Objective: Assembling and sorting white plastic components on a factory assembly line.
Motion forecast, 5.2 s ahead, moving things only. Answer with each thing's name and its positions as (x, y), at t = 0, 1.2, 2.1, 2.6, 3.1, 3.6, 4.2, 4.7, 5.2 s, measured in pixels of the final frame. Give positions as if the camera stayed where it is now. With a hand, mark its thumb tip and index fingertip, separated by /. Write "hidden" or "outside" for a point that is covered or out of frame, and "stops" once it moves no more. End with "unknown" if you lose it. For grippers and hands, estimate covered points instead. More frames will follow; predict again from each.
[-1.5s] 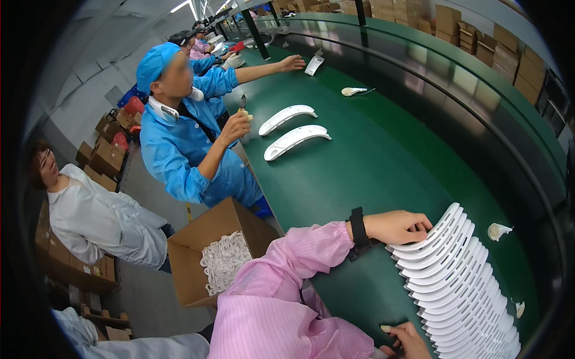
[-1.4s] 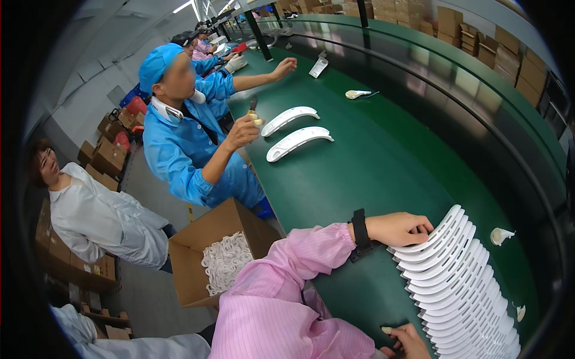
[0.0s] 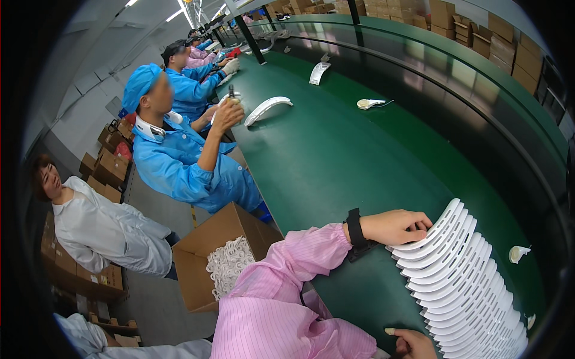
white plastic shell with speaker grille: (319, 73) (319, 73) (319, 73) (319, 73) (355, 89) (382, 81) (499, 287) (491, 260) (539, 260)
left hand: (426, 235)/(431, 228) (424, 237)/(429, 229) (423, 236)/(428, 212) (421, 233)/(427, 212) (359, 107)/(338, 95) (371, 99)/(363, 93) (423, 277)/(458, 252) (407, 240)/(436, 208) (449, 256)/(474, 223)
right hand: (408, 352)/(394, 334) (409, 349)/(393, 333) (397, 353)/(404, 316) (395, 341)/(392, 328) (395, 342)/(393, 324) (392, 354)/(389, 329) (512, 297)/(524, 264) (512, 282)/(530, 252) (494, 289)/(502, 265)

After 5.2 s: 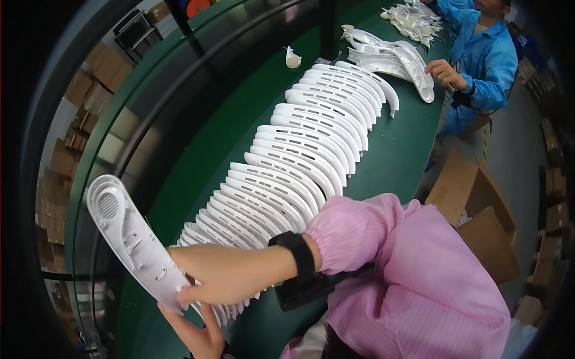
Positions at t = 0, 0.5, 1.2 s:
white plastic shell with speaker grille: (137, 242) (411, 43) (418, 95)
left hand: (193, 305)/(159, 289) (180, 318)/(160, 305) (193, 332)/(175, 322)
right hand: (180, 302)/(167, 276) (405, 74)/(403, 60) (429, 118)/(424, 102)

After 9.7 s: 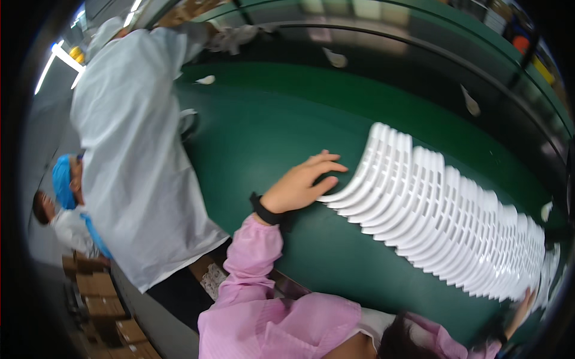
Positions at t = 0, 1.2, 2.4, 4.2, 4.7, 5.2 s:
right hand: (526, 296)/(532, 288) (394, 296)/(387, 280) (359, 291)/(351, 259) stops

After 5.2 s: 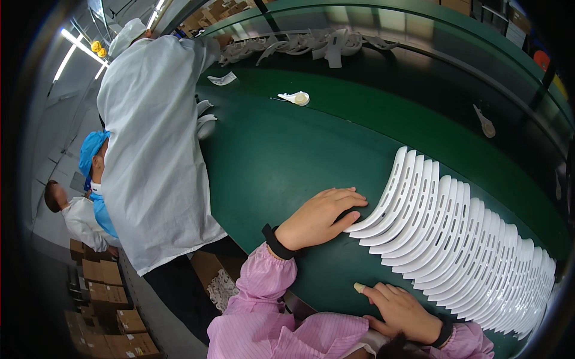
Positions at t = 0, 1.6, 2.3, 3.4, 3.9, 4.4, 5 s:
right hand: (368, 320)/(360, 289) (365, 321)/(358, 288) (365, 320)/(357, 288) (374, 321)/(358, 288) (357, 329)/(347, 294) (346, 336)/(337, 300) (348, 334)/(347, 299)

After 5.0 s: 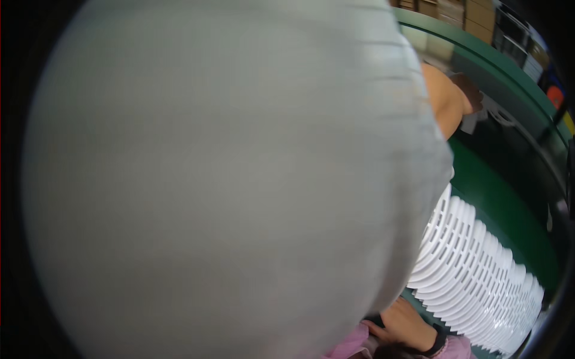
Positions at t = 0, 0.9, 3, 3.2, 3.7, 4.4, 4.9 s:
curved white slotted plastic shell: hidden hidden (352, 101) (345, 84) (345, 160) (387, 198) (394, 203)
left hand: (398, 219)/(396, 211) (403, 227)/(415, 222) (356, 88)/(351, 94) (342, 77)/(344, 80) (358, 150)/(347, 138) (381, 209)/(379, 180) (389, 216)/(388, 198)

